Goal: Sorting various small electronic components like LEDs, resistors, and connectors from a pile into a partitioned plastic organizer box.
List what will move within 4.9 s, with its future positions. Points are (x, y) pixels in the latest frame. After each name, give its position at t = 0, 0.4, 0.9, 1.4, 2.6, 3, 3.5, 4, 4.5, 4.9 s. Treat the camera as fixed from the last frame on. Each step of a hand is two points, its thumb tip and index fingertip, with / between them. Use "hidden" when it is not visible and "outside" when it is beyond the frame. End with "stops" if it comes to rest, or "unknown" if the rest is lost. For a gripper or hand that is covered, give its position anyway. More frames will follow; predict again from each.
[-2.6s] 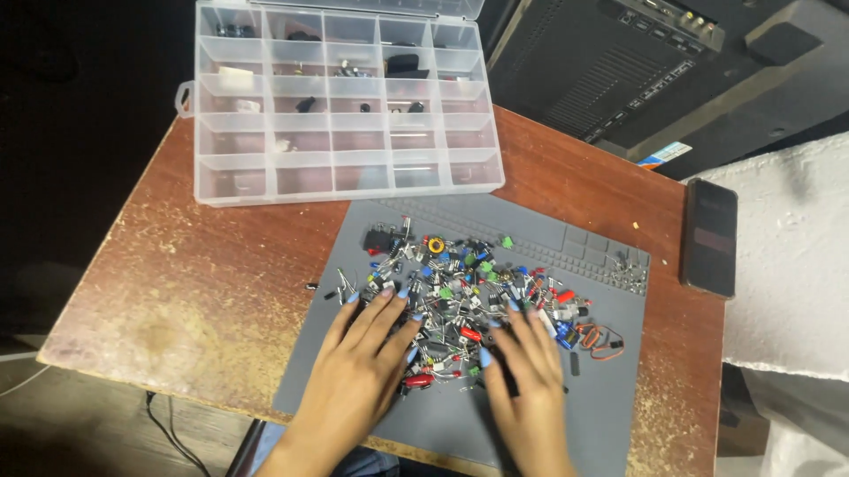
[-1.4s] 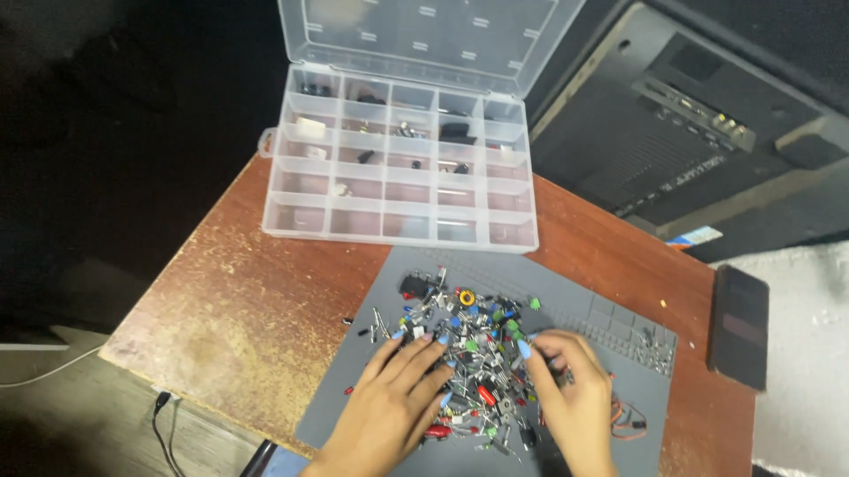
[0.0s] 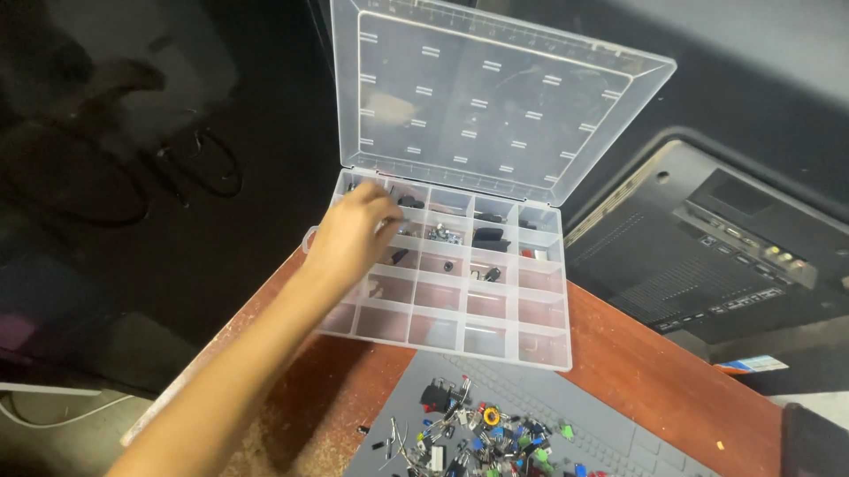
white ceramic block resistor: hidden (437, 459) (437, 459) (437, 459) (437, 459) (440, 462) (438, 452) (436, 441) (358, 229) (358, 230)
left hand: (397, 223)/(396, 223) (382, 231)/(393, 223) (372, 235)/(383, 238) (412, 341)/(410, 344) outside/(431, 450) (435, 476)/(444, 446) outside/(464, 474) (423, 435)/(437, 446) (346, 219)/(336, 235) (355, 213)/(342, 228)
right hand: (532, 459)/(512, 451) outside outside outside outside outside outside outside outside outside

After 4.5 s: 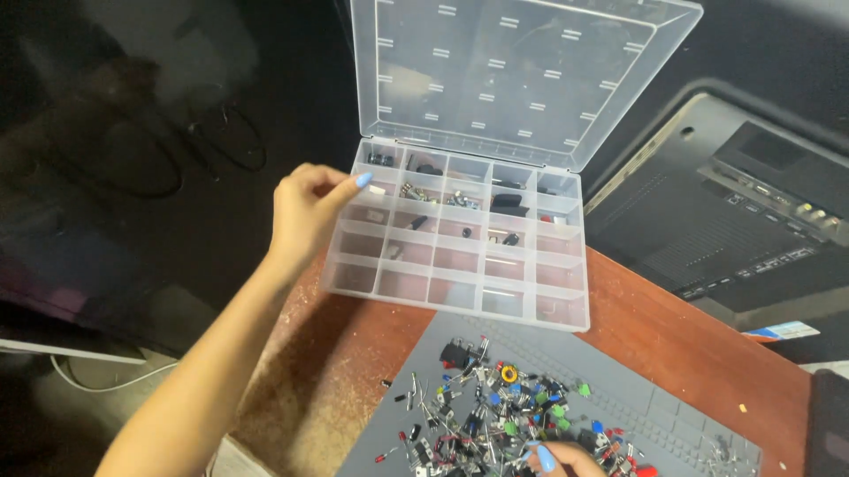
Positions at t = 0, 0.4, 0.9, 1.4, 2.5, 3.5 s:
left hand: (365, 178)/(355, 195) (373, 180)/(361, 195) (368, 177)/(369, 180) (375, 301)/(382, 291) outside/(475, 476) outside/(504, 454)
right hand: (540, 453)/(530, 444) (548, 471)/(539, 450) (547, 449)/(533, 447) outside outside (524, 465)/(504, 460)

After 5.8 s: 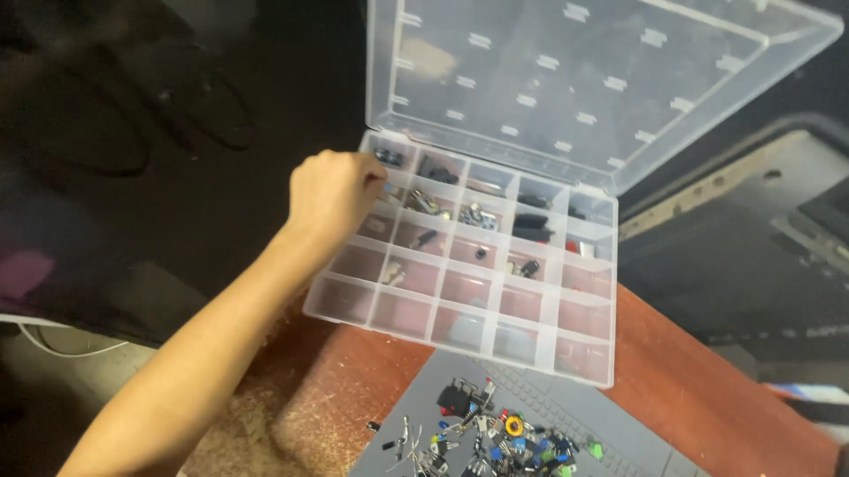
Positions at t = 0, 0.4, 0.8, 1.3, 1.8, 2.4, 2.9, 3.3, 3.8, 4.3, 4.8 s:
left hand: (362, 187)/(374, 188) (372, 187)/(384, 178) (397, 331)/(411, 321) outside outside outside outside outside outside outside outside

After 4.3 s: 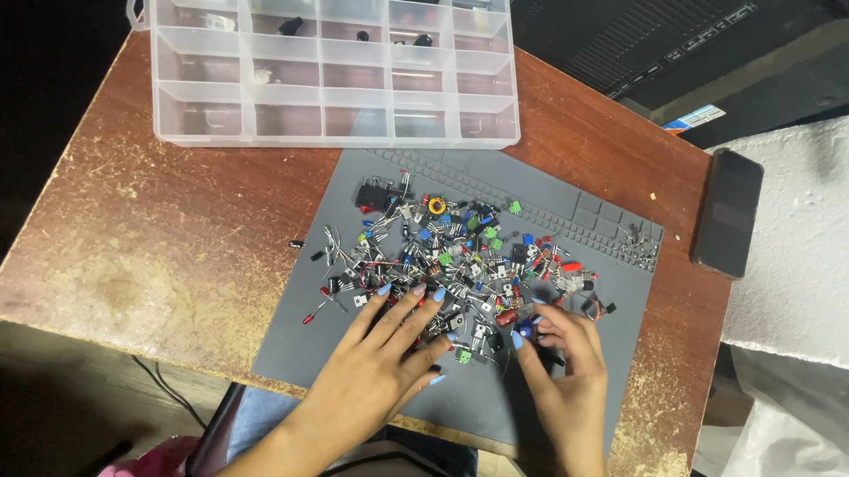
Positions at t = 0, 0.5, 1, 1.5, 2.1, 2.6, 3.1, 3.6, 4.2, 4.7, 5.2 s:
blue micro servo with orange cable: (529, 330) (543, 346) (513, 340) (545, 311) (522, 313) (481, 343) (479, 337) (457, 340) (449, 241) (415, 206) (428, 253)
small metal-tabbed transistor: hidden hidden hidden (443, 319) (431, 336) (438, 336) hidden hidden hidden hidden hidden
left hand: (438, 376)/(448, 341) (466, 374)/(474, 337) (462, 358)/(481, 312) (424, 336)/(437, 303) (422, 354)/(430, 303) (416, 339)/(428, 326) (379, 293)/(388, 263) (410, 335)/(433, 297) (410, 295)/(434, 232) (397, 288)/(399, 259) (422, 294)/(429, 281)
right hand: (521, 342)/(536, 308) (565, 353)/(553, 323) (531, 339)/(517, 312) (562, 314)/(551, 283) (543, 321)/(528, 284) (458, 347)/(450, 319) (491, 337)/(469, 300) (469, 343)/(467, 276) (463, 252)/(457, 226) (423, 223)/(433, 192) (438, 273)/(437, 251)

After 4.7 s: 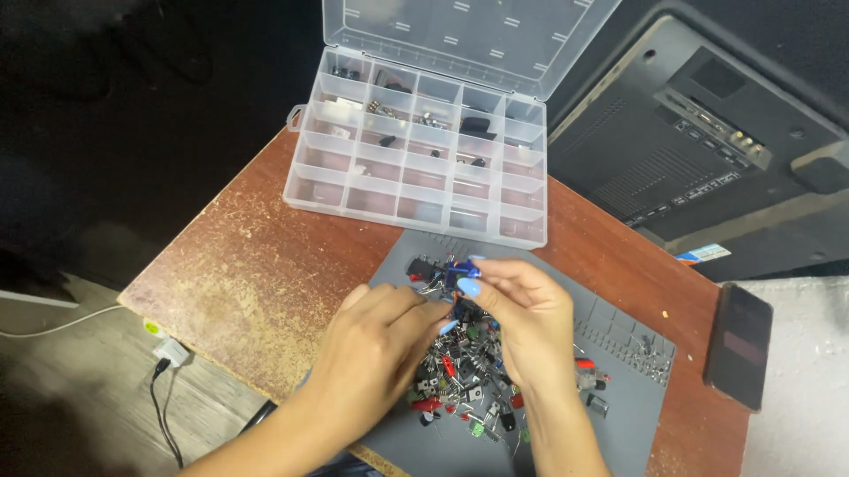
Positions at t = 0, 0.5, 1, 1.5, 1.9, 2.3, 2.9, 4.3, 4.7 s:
blue micro servo with orange cable: (460, 276) (472, 311) (465, 324) (461, 332) (460, 333) (452, 344) (460, 334) (459, 317) (450, 338)
left hand: (444, 326)/(449, 306) (470, 319)/(475, 314) (453, 324)/(455, 316) (449, 329)/(453, 316) (453, 337)/(454, 325) (439, 341)/(444, 318) (439, 336)/(451, 320) (429, 365)/(460, 360) (445, 341)/(449, 334)
right hand: (467, 288)/(477, 267) (473, 327)/(475, 308) (670, 291)/(650, 325) (600, 275)/(590, 255) (471, 342)/(463, 325) (459, 358)/(454, 338) (472, 346)/(471, 325) (469, 327)/(470, 314) (442, 349)/(446, 344)

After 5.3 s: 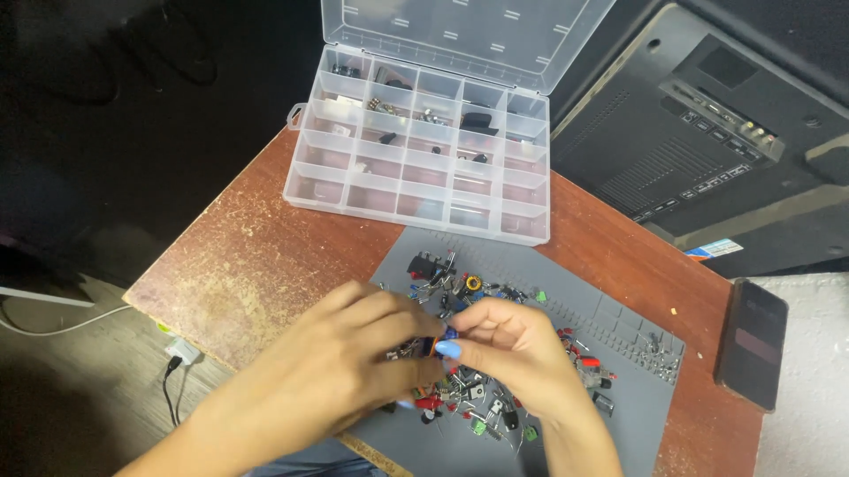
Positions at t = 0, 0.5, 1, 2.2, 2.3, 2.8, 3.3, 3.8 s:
blue micro servo with orange cable: (443, 342) (436, 341) (436, 370) (448, 321) (450, 324) (447, 331) (447, 340) (441, 334)
left hand: (427, 383)/(450, 367) (436, 356)/(424, 352) (430, 331)/(443, 328) (432, 360)/(434, 298) (427, 372)/(441, 311) (438, 353)/(439, 343) (435, 349)/(448, 324) (442, 357)/(435, 310)
right hand: (450, 350)/(449, 335) (439, 360)/(438, 338) (449, 373)/(446, 352) (459, 330)/(455, 312) (459, 329)/(458, 314) (451, 341)/(449, 325) (451, 349)/(453, 338) (451, 346)/(447, 323)

